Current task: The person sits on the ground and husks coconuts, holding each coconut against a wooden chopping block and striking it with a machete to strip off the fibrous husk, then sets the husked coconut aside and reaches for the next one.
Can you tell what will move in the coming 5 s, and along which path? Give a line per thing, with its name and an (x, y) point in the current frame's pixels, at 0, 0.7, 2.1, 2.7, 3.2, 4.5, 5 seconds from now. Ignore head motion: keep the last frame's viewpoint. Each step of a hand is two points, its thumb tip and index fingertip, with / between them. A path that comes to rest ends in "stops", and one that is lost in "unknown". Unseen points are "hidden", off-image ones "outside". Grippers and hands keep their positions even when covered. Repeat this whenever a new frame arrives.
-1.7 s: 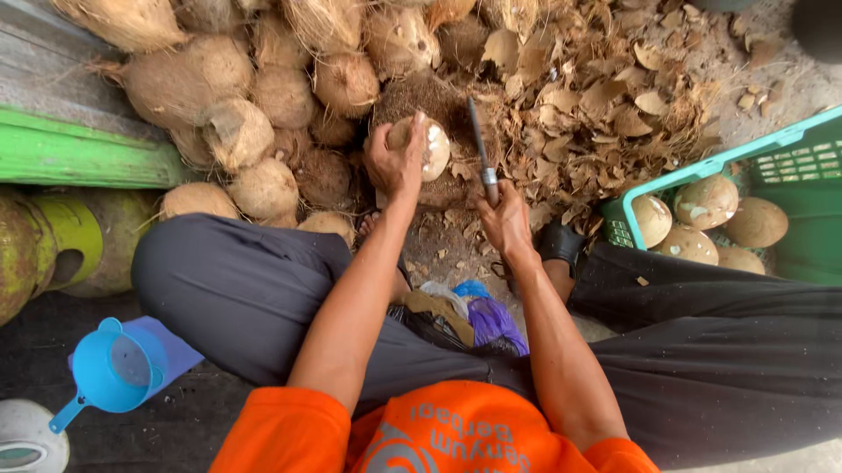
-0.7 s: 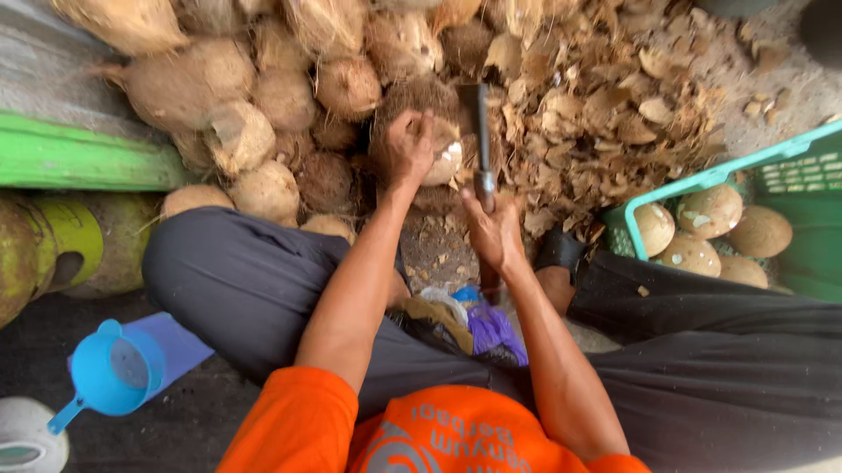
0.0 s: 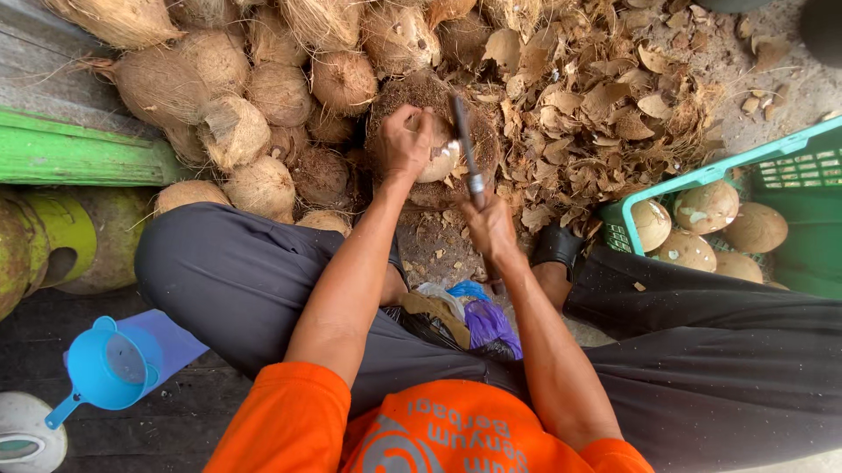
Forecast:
machete with wooden handle: (474, 176) (470, 180) (494, 161) (497, 158) (500, 163) (471, 179) (495, 163)
left hand: (426, 109)/(424, 126) (410, 109)/(402, 125) (424, 118)/(418, 127) (431, 117)/(401, 114) (426, 108)/(425, 119) (425, 114)/(425, 128) (419, 126)/(407, 115)
right hand: (460, 189)/(472, 209) (452, 206)/(465, 221) (468, 189)/(476, 209) (476, 185)/(485, 203) (473, 185)/(483, 206) (463, 202)/(465, 212) (469, 192)/(478, 208)

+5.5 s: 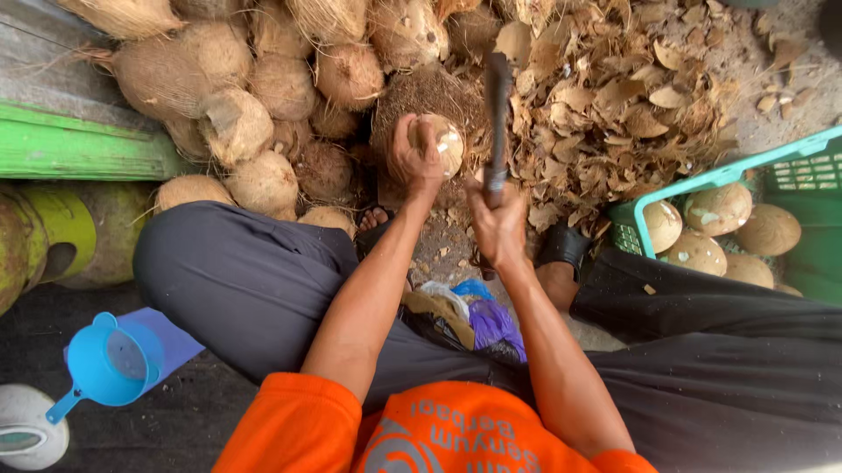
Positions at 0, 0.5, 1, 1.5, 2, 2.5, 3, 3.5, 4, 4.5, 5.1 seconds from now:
machete with wooden handle: (496, 163) (508, 159) (506, 162) (473, 179) (483, 168) (484, 178) (517, 152) (500, 160) (495, 164) (519, 155) (481, 168)
left hand: (427, 121)/(420, 116) (421, 118)/(414, 120) (426, 113)/(426, 119) (442, 124)/(414, 116) (434, 115)/(422, 109) (432, 116)/(423, 109) (431, 106)/(409, 116) (444, 111)/(423, 116) (428, 97)/(432, 123) (427, 100)/(429, 128) (430, 105)/(435, 124)
right hand: (474, 191)/(478, 209) (486, 182)/(495, 201) (477, 185)/(482, 205) (453, 202)/(468, 223) (462, 190)/(473, 209) (470, 201)/(483, 217) (492, 174)/(504, 200) (474, 185)/(483, 200) (475, 190)/(480, 208) (475, 182)/(480, 206) (458, 188)/(467, 210)

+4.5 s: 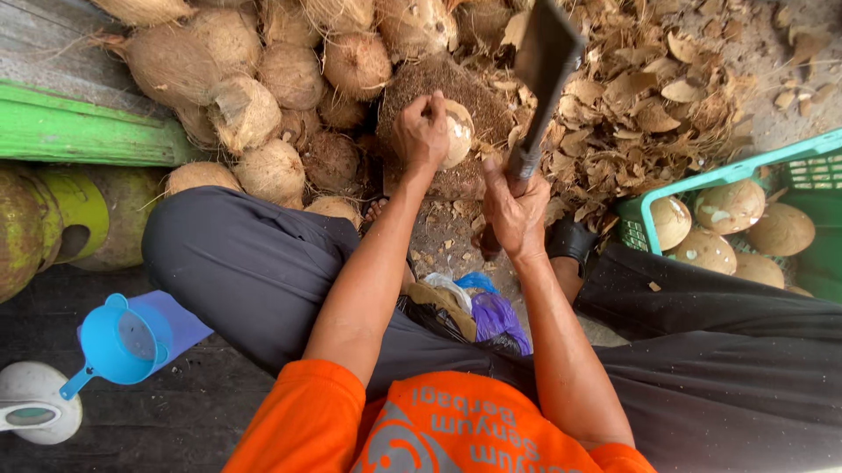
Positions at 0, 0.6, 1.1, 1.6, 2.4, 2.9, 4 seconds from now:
machete with wooden handle: (528, 147) (489, 159) (492, 166) (500, 159) (484, 163) (481, 165) (454, 179)
pale, partly shelled coconut: (443, 134) (440, 137) (439, 141) (439, 142) (436, 138) (440, 140) (383, 113)
left hand: (436, 90)/(437, 119) (439, 96)/(444, 115) (443, 105)/(441, 117) (448, 109)/(442, 118) (439, 106)/(434, 113) (438, 109)/(437, 118) (384, 95)/(357, 97)
right hand: (482, 173)/(486, 197) (465, 180)/(474, 202) (472, 184)/(485, 204) (471, 181)/(480, 202) (467, 188)/(480, 209) (468, 190)/(477, 208) (449, 209)/(464, 223)

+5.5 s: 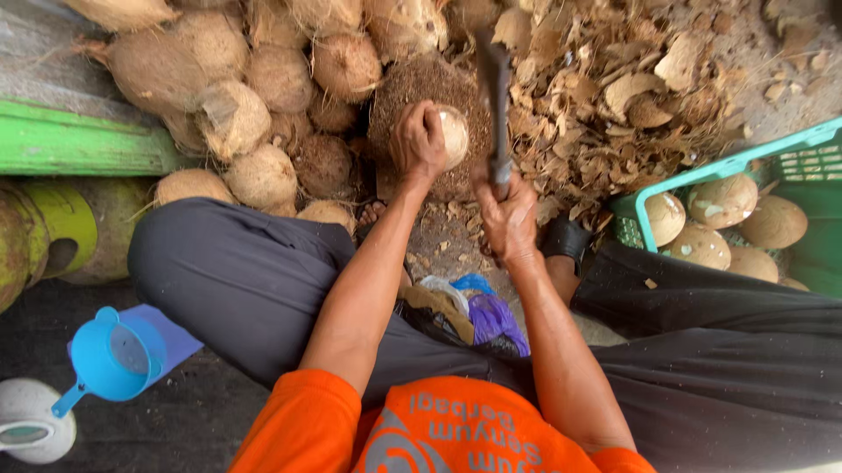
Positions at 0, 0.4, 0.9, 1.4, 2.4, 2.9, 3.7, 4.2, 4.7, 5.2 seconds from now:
machete with wooden handle: (500, 158) (490, 161) (496, 155) (472, 171) (493, 165) (496, 163) (510, 153) (480, 172) (473, 168) (509, 154)
left hand: (429, 108)/(434, 118) (429, 107)/(436, 115) (418, 109)/(421, 121) (420, 111)/(420, 120) (428, 108)/(415, 122) (433, 107)/(412, 121) (432, 102)/(428, 113) (428, 108)/(428, 119) (430, 111)/(428, 119) (434, 117)/(435, 126)
right hand: (476, 178)/(482, 197) (473, 180)/(482, 200) (472, 177)/(483, 199) (467, 191)/(469, 209) (467, 186)/(473, 208) (463, 186)/(470, 209) (483, 176)/(491, 199) (464, 188)/(468, 206) (458, 191)/(469, 213) (484, 190)/(486, 205)

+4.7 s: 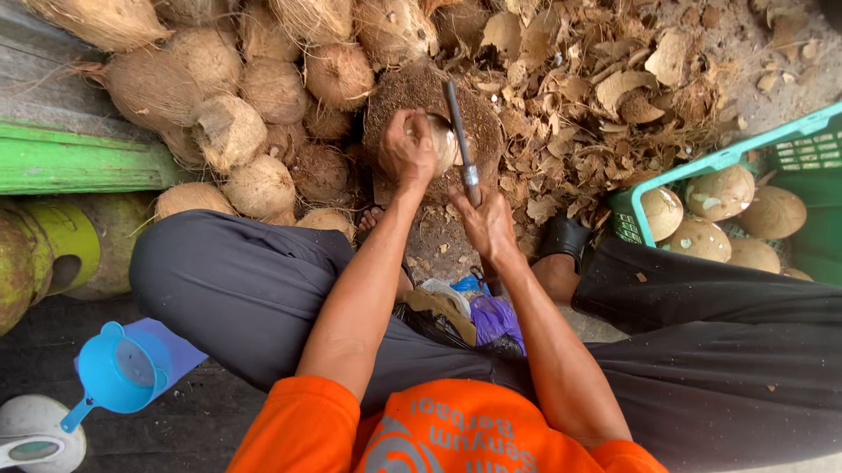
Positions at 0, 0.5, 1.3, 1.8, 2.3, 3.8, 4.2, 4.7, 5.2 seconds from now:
machete with wooden handle: (468, 168) (503, 153) (479, 173) (489, 159) (483, 165) (483, 163) (472, 165) (473, 177) (492, 173)
left hand: (424, 113)/(423, 122) (428, 119)/(430, 129) (425, 117)/(427, 124) (460, 139)/(427, 107) (434, 104)/(422, 115) (432, 109)/(411, 108) (417, 106)/(409, 122) (435, 108)/(419, 129) (435, 106)/(423, 115)
right hand: (455, 192)/(467, 213) (480, 190)/(483, 205) (464, 196)/(472, 214) (468, 187)/(478, 200) (466, 190)/(476, 210) (468, 191)/(481, 210) (454, 193)/(469, 213) (462, 197)/(467, 214) (490, 203)/(505, 214)

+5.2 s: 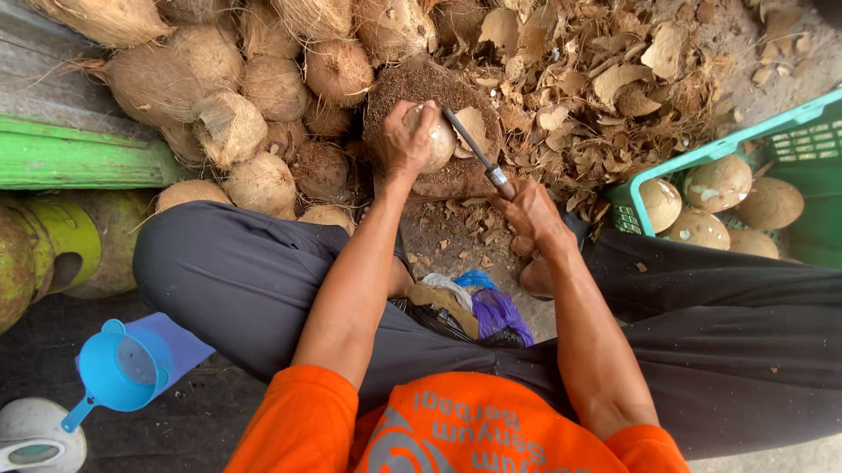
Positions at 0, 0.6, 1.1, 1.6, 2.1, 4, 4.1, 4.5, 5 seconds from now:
machete with wooden handle: (491, 169) (526, 139) (487, 154) (481, 157) (465, 157) (456, 190) (427, 186) (597, 124) (511, 133)
pale, partly shelled coconut: (426, 138) (420, 136) (424, 135) (419, 139) (433, 121) (769, 154) stops
fibrous brown coconut: hidden hidden hidden hidden hidden outside (367, 7) (414, 97) (429, 122)
left hand: (434, 103)/(422, 113) (434, 119)/(420, 110) (426, 94)/(418, 114) (422, 103)/(413, 112) (445, 98)/(418, 97) outside unknown
right hand: (489, 199)/(505, 210) (499, 167)/(505, 185) (465, 177)/(473, 199) (464, 182)/(474, 199) (454, 186)/(467, 197) (442, 213)/(453, 226) (431, 218)/(443, 225) (546, 150)/(556, 156) (489, 164)/(498, 171)

